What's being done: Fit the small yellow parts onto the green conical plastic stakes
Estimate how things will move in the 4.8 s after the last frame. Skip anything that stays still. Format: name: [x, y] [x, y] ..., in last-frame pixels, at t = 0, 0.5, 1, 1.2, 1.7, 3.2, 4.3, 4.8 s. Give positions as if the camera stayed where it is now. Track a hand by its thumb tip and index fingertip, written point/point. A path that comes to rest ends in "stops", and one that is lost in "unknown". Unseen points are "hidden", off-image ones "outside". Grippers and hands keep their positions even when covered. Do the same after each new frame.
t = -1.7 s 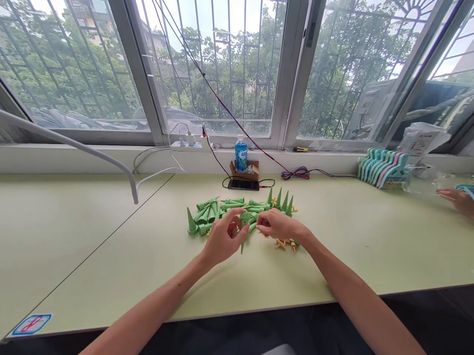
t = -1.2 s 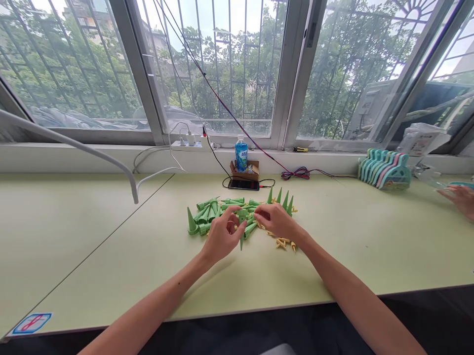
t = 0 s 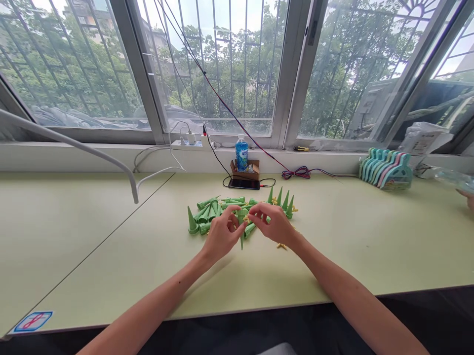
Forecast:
green conical plastic stake: [241, 226] [241, 225] [240, 224] [240, 225] [239, 223] [239, 222] [242, 216] [242, 211]
left hand: [246, 222]/[242, 212] [246, 223]/[243, 212] [244, 223]/[243, 213] [244, 223]/[243, 212] [243, 223]/[242, 214] [243, 223]/[242, 214] [246, 222]/[242, 208] [231, 203]/[238, 230]
right hand: [251, 216]/[250, 219] [250, 218]/[251, 221] [249, 220]/[249, 223] [248, 220]/[248, 223] [248, 220]/[247, 224] [245, 222]/[253, 227] [250, 212]/[259, 224] [253, 208]/[254, 218]

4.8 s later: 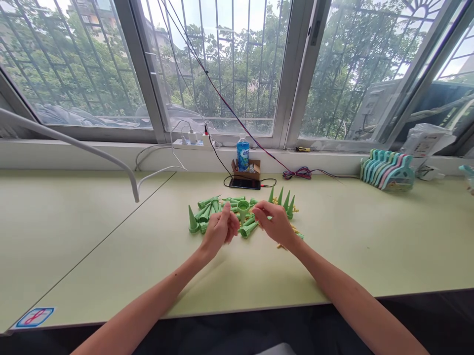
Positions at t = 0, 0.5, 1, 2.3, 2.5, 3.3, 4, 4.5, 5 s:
left hand: [232, 203]/[238, 229] [238, 205]/[245, 229] [246, 213]/[243, 223] [243, 207]/[248, 231] [245, 209]/[247, 228] [251, 223]/[247, 214] [236, 203]/[244, 228] [242, 208]/[246, 226] [250, 220]/[249, 219]
right hand: [254, 208]/[255, 217] [251, 212]/[251, 220] [253, 210]/[255, 220] [253, 210]/[254, 218] [253, 210]/[254, 217] [254, 208]/[265, 221] [255, 208]/[259, 218] [252, 211]/[254, 219] [252, 210]/[263, 222]

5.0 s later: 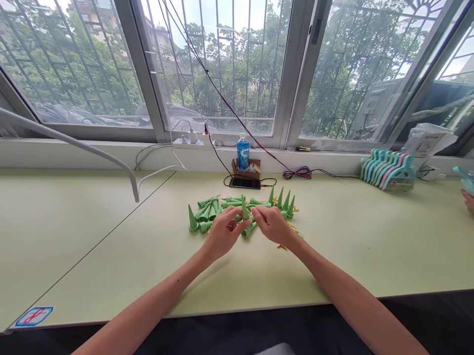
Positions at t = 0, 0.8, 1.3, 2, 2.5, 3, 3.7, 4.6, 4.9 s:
green conical plastic stake: [245, 210] [245, 216] [245, 220] [248, 208] [241, 214] [245, 210] [250, 207] [246, 213] [249, 207]
left hand: [250, 220]/[249, 219] [243, 209]/[243, 233] [249, 218]/[243, 216] [240, 207]/[240, 222] [239, 205]/[244, 230] [248, 216]/[248, 220] [242, 207]/[243, 223] [254, 224]/[246, 217] [245, 211]/[244, 221]
right hand: [253, 210]/[264, 221] [253, 210]/[256, 219] [254, 209]/[262, 222] [258, 205]/[260, 217] [252, 211]/[254, 221] [255, 210]/[264, 222] [258, 203]/[261, 215] [255, 210]/[262, 221] [260, 204]/[261, 216]

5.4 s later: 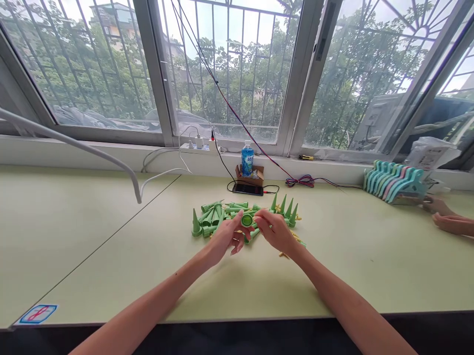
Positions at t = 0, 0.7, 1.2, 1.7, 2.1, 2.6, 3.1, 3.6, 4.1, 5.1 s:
green conical plastic stake: [247, 220] [250, 217] [249, 218] [248, 228] [250, 227] [248, 217] [246, 221] [250, 216] [251, 213] [254, 228]
left hand: [244, 212]/[253, 232] [255, 229]/[256, 221] [247, 214]/[247, 236] [251, 220]/[244, 231] [255, 228]/[249, 222] [240, 208]/[247, 231] [245, 212]/[247, 229] [254, 229]/[255, 217] [245, 212]/[246, 230] [258, 232]/[245, 232]
right hand: [257, 218]/[257, 226] [257, 215]/[267, 228] [258, 215]/[262, 226] [256, 218]/[263, 230] [258, 215]/[265, 230] [258, 216]/[260, 227] [256, 220]/[256, 227] [258, 215]/[268, 228] [261, 212]/[264, 224] [259, 215]/[269, 228]

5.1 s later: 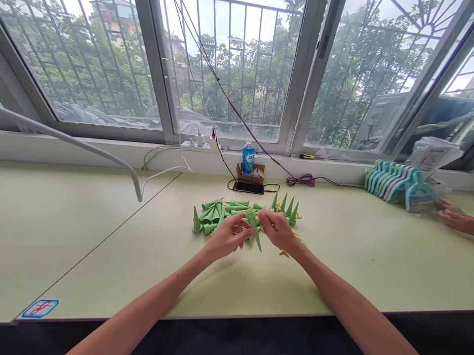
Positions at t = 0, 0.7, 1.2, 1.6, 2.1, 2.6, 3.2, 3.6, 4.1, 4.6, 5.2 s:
green conical plastic stake: [254, 226] [250, 217] [248, 220] [246, 218] [251, 217] [254, 211] [249, 220] [254, 223] [251, 217] [249, 222] [249, 217]
left hand: [258, 231]/[245, 231] [241, 207]/[247, 240] [240, 207]/[254, 243] [242, 208]/[256, 238] [257, 228]/[257, 225] [251, 217]/[249, 219] [249, 214]/[253, 231] [256, 229]/[250, 231] [253, 225]/[254, 214] [249, 213]/[252, 235] [256, 229]/[254, 227]
right hand: [260, 214]/[269, 226] [259, 214]/[259, 223] [256, 219]/[256, 229] [256, 220]/[256, 227] [258, 216]/[270, 227] [261, 210]/[270, 223] [256, 217]/[259, 226] [260, 213]/[267, 228] [259, 212]/[266, 229] [256, 216]/[261, 228] [256, 215]/[263, 231]

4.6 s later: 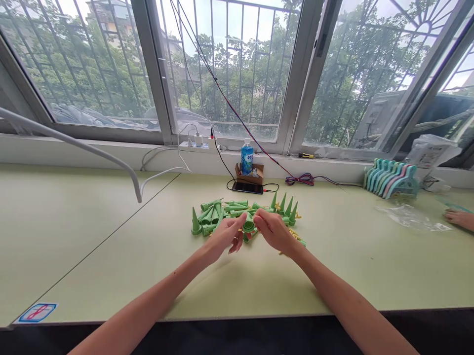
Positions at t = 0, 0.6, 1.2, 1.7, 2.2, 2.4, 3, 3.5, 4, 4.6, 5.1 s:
green conical plastic stake: [249, 222] [248, 217] [249, 216] [248, 227] [248, 221] [250, 215] [244, 221] [247, 216] [248, 215] [246, 220] [251, 232]
left hand: [248, 213]/[251, 235] [255, 229]/[254, 227] [243, 209]/[246, 233] [250, 218]/[243, 231] [254, 226]/[251, 220] [251, 220]/[246, 215] [244, 209]/[250, 230] [252, 223]/[247, 230] [254, 226]/[253, 221] [248, 212]/[250, 232] [254, 224]/[244, 230]

